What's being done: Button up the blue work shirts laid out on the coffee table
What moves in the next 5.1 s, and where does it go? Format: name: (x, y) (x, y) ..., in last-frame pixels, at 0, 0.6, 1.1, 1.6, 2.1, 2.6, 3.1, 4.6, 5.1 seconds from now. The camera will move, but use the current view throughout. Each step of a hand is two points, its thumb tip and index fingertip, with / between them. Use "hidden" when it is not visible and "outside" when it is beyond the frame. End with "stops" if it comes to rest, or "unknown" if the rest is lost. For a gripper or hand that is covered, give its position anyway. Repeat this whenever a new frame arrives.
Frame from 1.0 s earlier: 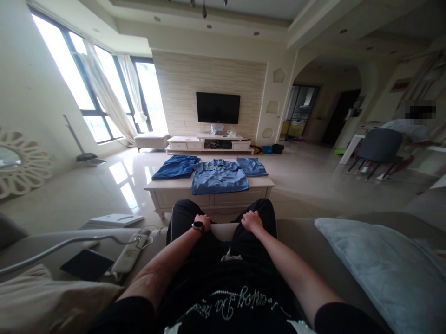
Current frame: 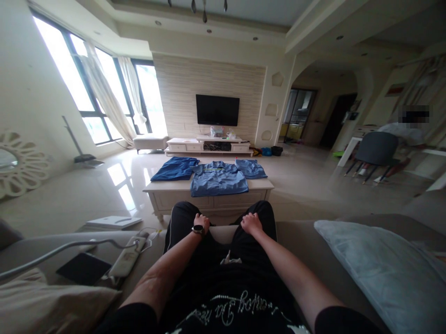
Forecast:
right hand: (242, 220)/(243, 223) (242, 220)/(243, 223) (242, 220)/(243, 223) (242, 220)/(243, 223) (242, 220)/(243, 223) (242, 220)/(243, 223) (242, 220)/(243, 223) (242, 220)/(242, 223) (219, 227)/(217, 226)

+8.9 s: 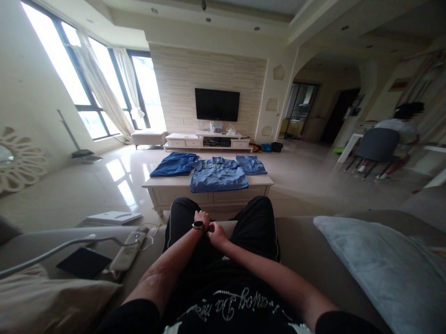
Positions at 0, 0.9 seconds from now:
left hand: (209, 219)/(208, 221) (191, 208)/(190, 200)
right hand: (209, 234)/(208, 229) (206, 225)/(203, 224)

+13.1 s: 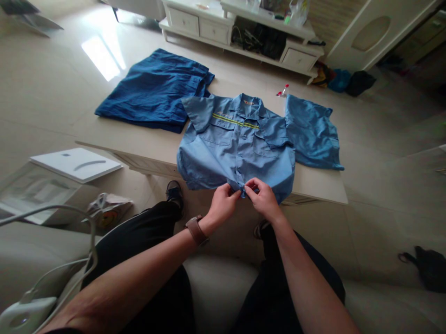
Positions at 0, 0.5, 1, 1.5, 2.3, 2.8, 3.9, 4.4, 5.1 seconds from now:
left hand: (245, 191)/(243, 191) (239, 192)/(240, 193) (240, 184)/(237, 187) (238, 187)/(238, 186) (239, 189)/(240, 186) (228, 203)/(223, 204) (233, 184)/(239, 182) (234, 187)/(239, 191) (234, 187)/(239, 192)
right hand: (245, 186)/(245, 189) (241, 185)/(243, 188) (239, 185)/(242, 187) (240, 182)/(243, 187) (247, 178)/(249, 184) (252, 180)/(254, 186) (242, 185)/(242, 186) stops

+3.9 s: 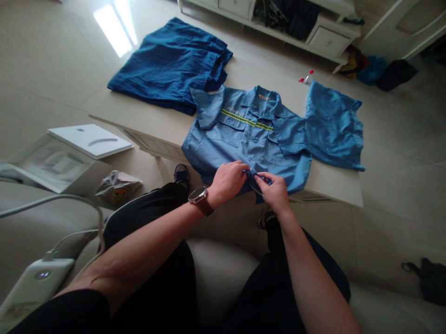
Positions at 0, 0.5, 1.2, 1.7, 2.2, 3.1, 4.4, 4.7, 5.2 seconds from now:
light blue work shirt with yellow stripe: (250, 139) (250, 140) (250, 140) (250, 140) (250, 143) (249, 150) stops
left hand: (244, 173)/(250, 172) (245, 176)/(250, 181) (245, 177)/(249, 183) (245, 177)/(251, 181) (244, 182)/(249, 181) (249, 177)/(246, 169) (250, 171)/(252, 178) (249, 170)/(252, 171) (251, 169)/(254, 168)
right hand: (254, 175)/(253, 177) (255, 175)/(253, 179) (252, 176)/(252, 178) (253, 175)/(252, 178) (263, 176)/(265, 178) (273, 180)/(271, 174) (264, 171)/(259, 171) (264, 173)/(262, 174) (257, 170)/(258, 173)

